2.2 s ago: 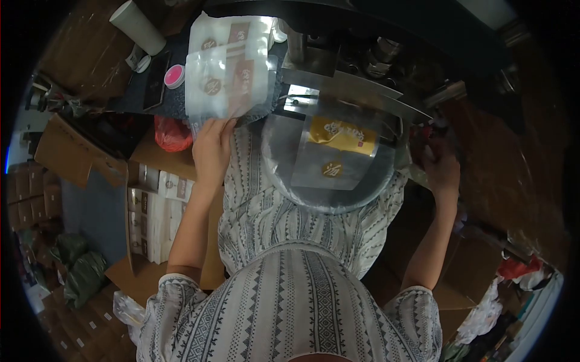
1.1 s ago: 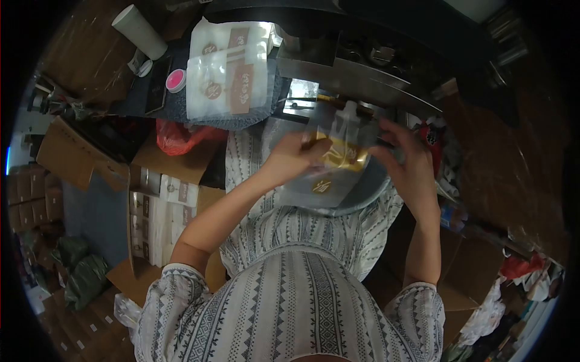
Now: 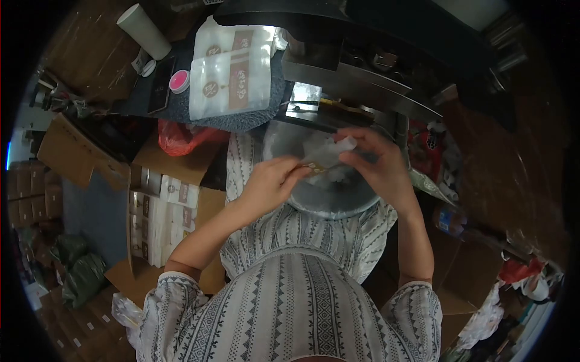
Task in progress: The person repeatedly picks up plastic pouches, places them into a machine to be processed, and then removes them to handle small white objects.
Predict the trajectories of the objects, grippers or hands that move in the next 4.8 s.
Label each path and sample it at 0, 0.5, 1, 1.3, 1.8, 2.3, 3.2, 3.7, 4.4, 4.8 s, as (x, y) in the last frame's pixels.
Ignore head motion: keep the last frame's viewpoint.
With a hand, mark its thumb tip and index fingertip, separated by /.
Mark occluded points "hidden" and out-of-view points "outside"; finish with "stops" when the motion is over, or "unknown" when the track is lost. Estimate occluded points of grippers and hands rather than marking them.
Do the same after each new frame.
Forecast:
clear printed pouch: (319, 161) (335, 160) (335, 160) (335, 160) hidden hidden hidden hidden hidden hidden
clear printed pouch: (229, 85) (229, 85) (242, 113) (279, 140) (339, 155) (335, 152) hidden hidden hidden hidden
clear printed pouch: hidden hidden hidden hidden (230, 84) (232, 114) (336, 160) (336, 156) hidden hidden
clear printed pouch: hidden hidden hidden hidden hidden hidden (230, 84) (239, 113) (329, 159) (336, 158)
white plastic spout: (345, 145) (341, 150) (337, 154) (334, 157) hidden hidden hidden hidden hidden hidden
left hand: (301, 172)/(305, 167) (266, 95)/(248, 76) (242, 133)/(245, 128) (270, 151)/(271, 143) (332, 134)/(332, 141) (247, 134)/(243, 115) (326, 127)/(323, 135) (241, 133)/(244, 122) (322, 168)/(321, 161) (318, 119)/(309, 118)
right hand: (340, 157)/(341, 133) (426, 147)/(433, 138) (423, 161)/(428, 146) (368, 153)/(364, 131) (388, 151)/(396, 126) (424, 153)/(424, 144) (428, 151)/(437, 143) (429, 153)/(433, 150) (340, 157)/(354, 134) (430, 160)/(436, 154)

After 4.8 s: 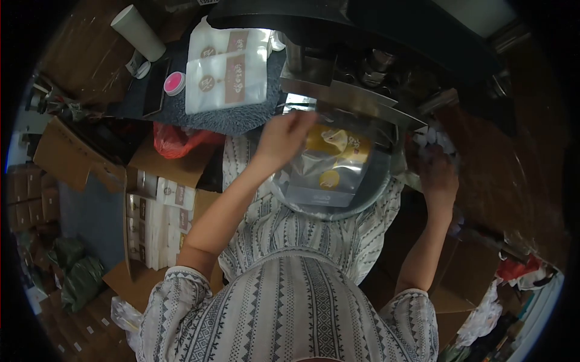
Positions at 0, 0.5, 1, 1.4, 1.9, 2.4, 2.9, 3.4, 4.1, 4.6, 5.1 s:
clear printed pouch: (226, 81) (233, 109) (288, 148) (324, 176) (287, 161) (285, 177) (289, 173) (309, 156) (333, 164) (332, 157) (332, 157)
clear printed pouch: hidden hidden hidden hidden hidden hidden hidden hidden (225, 82) (232, 109) (275, 140)
white plastic spout: hidden hidden hidden hidden hidden hidden hidden (355, 155) hidden hidden (341, 164)
left hand: (315, 121)/(305, 120) (241, 132)/(243, 114) (288, 165)/(288, 157) (320, 163)/(319, 161) (270, 161)/(269, 158) (268, 185)/(268, 183) (272, 179)/(271, 176) (289, 165)/(288, 162) (328, 131)/(329, 141) (248, 136)/(241, 112) (274, 152)/(275, 146)
right hand: (427, 161)/(434, 155) (416, 152)/(418, 139) (337, 161)/(348, 139) (363, 149)/(366, 135) (345, 182)/(346, 175) (320, 176)/(323, 169) (330, 188)/(332, 180) (348, 163)/(353, 147) (388, 162)/(396, 142) (413, 162)/(418, 155) (366, 154)/(369, 135)

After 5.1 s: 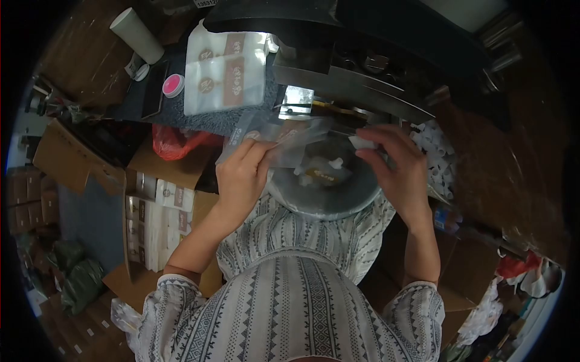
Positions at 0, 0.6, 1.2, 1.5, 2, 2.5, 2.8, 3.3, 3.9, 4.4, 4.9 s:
clear printed pouch: (272, 140) (330, 157) (327, 155) hidden hidden hidden hidden hidden hidden hidden hidden
clear printed pouch: (224, 84) (224, 84) (238, 133) (278, 154) (313, 169) (325, 181) (328, 164) (328, 156) hidden hidden hidden
clear printed pouch: hidden hidden hidden (224, 85) (224, 85) (224, 85) (224, 85) (240, 125) (314, 180) (325, 174) (327, 158)
white plastic spout: hidden hidden hidden (326, 153) (338, 160) (350, 139) hidden hidden hidden hidden hidden
white plastic spout: hidden hidden hidden hidden hidden hidden hidden (394, 144) (348, 146) (351, 139) (346, 128)
left hand: (271, 152)/(271, 146) (325, 121)/(329, 134) (246, 142)/(245, 137) (278, 162)/(280, 157) (306, 177)/(306, 172) (324, 169)/(321, 165) (325, 126)/(326, 138) (235, 143)/(237, 134) (311, 173)/(310, 167) (318, 169)/(314, 165) (265, 113)/(246, 90)
right hand: (361, 153)/(363, 133) (406, 148)/(411, 132) (392, 154)/(394, 139) (338, 157)/(328, 148) (346, 168)/(339, 153) (361, 152)/(363, 130) (418, 164)/(424, 150) (392, 149)/(398, 138) (343, 156)/(347, 140) (355, 149)/(360, 128) (417, 157)/(416, 143)

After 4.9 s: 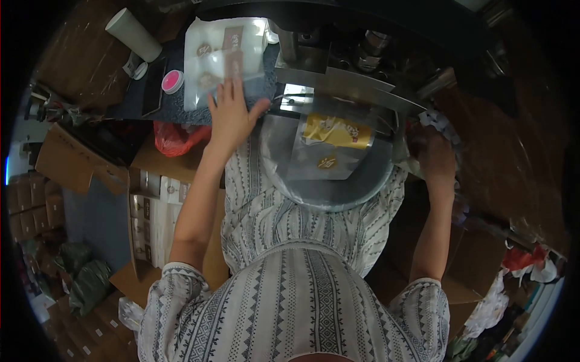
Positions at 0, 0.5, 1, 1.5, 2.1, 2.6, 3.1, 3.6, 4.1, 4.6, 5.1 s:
clear printed pouch: (224, 78) (269, 143) (333, 150) (333, 146) hidden hidden hidden hidden hidden hidden hidden
clear printed pouch: hidden (221, 77) (221, 77) (232, 110) (327, 161) (331, 143) (331, 143) hidden hidden hidden hidden
stack of printed pouches: (225, 41) (225, 41) (225, 41) (225, 41) (225, 41) (227, 53) (227, 70) stops
clear printed pouch: hidden hidden hidden hidden hidden hidden (226, 85) (259, 133) (332, 147) (332, 143) hidden
clear printed pouch: hidden hidden hidden hidden hidden hidden hidden hidden (228, 86) (234, 109) (318, 149)
white plastic spout: (349, 117) (342, 104) hidden hidden hidden hidden hidden hidden hidden hidden hidden
white plastic spout: hidden hidden hidden (418, 141) (343, 108) (341, 115) (338, 122) hidden hidden hidden hidden
white plastic spout: hidden hidden hidden hidden hidden hidden hidden hidden hidden (408, 137) (341, 132)
left hand: (266, 104)/(246, 82) (265, 147)/(266, 140) (332, 117)/(334, 123) (238, 130)/(235, 119) (324, 147)/(325, 140) (233, 35)/(226, 36) (246, 91)/(231, 69) (253, 139)/(255, 130) (330, 118)/(333, 125) (231, 132)/(233, 123) (301, 163)/(301, 159)
right hand: (423, 145)/(421, 131) (334, 139)/(340, 127) (419, 143)/(428, 131) (415, 143)/(421, 134) (363, 139)/(370, 106) (435, 156)/(439, 149) (430, 140)/(434, 132) (347, 140)/(344, 122) (414, 139)/(416, 130) (404, 145)/(407, 133) (343, 143)/(344, 128)

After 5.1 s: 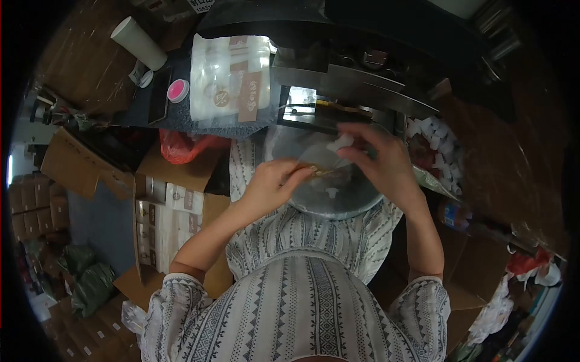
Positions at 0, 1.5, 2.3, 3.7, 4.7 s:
clear printed pouch: (234, 98) (332, 159) (329, 159) hidden hidden
clear printed pouch: hidden (228, 88) (232, 111) (335, 156) hidden
clear printed pouch: hidden hidden hidden (240, 125) (334, 151)
left hand: (304, 172)/(303, 168) (329, 128)/(332, 138) (251, 128)/(247, 118) (241, 148)/(240, 135) (263, 111)/(246, 91)
right hand: (344, 153)/(344, 137) (409, 153)/(415, 135) (329, 149)/(330, 133) (405, 148)/(407, 140) (412, 142)/(414, 127)

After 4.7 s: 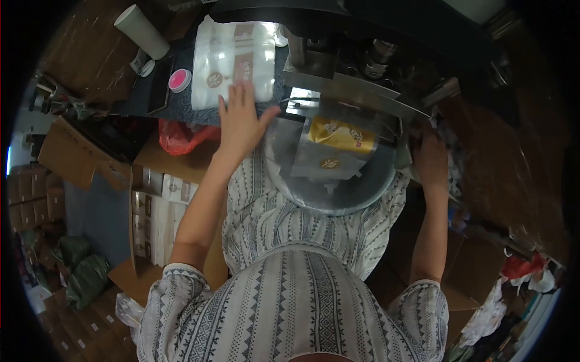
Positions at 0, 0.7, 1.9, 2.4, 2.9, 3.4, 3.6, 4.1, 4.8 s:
clear printed pouch: (233, 79) (291, 147) (336, 145) (336, 145) hidden hidden hidden hidden hidden
clear printed pouch: hidden (234, 79) (233, 112) (277, 136) (328, 169) (336, 148) (336, 148) hidden hidden
clear printed pouch: hidden hidden hidden hidden (234, 78) (234, 77) (235, 107) (300, 147) (332, 155)
white plastic spout: hidden (336, 156) hidden (344, 141) hidden hidden hidden hidden hidden
white plastic spout: hidden hidden hidden (383, 149) (351, 127) hidden hidden hidden hidden
white plastic spout: hidden hidden hidden hidden hidden hidden (427, 145) (330, 148) (359, 139)
left hand: (266, 104)/(250, 82) (294, 165)/(296, 159) (245, 130)/(247, 121) (282, 143)/(281, 140) (327, 158)/(326, 158) (269, 102)/(248, 75) (242, 132)/(238, 120) (309, 168)/(309, 162) (327, 159)/(324, 156)
right hand: (414, 141)/(417, 126) (340, 170)/(336, 146) (419, 144)/(423, 127) (378, 160)/(385, 142) (367, 141)/(374, 119) (417, 128)/(417, 120) (417, 148)/(425, 138) (335, 161)/(331, 141) (363, 146)/(363, 127)

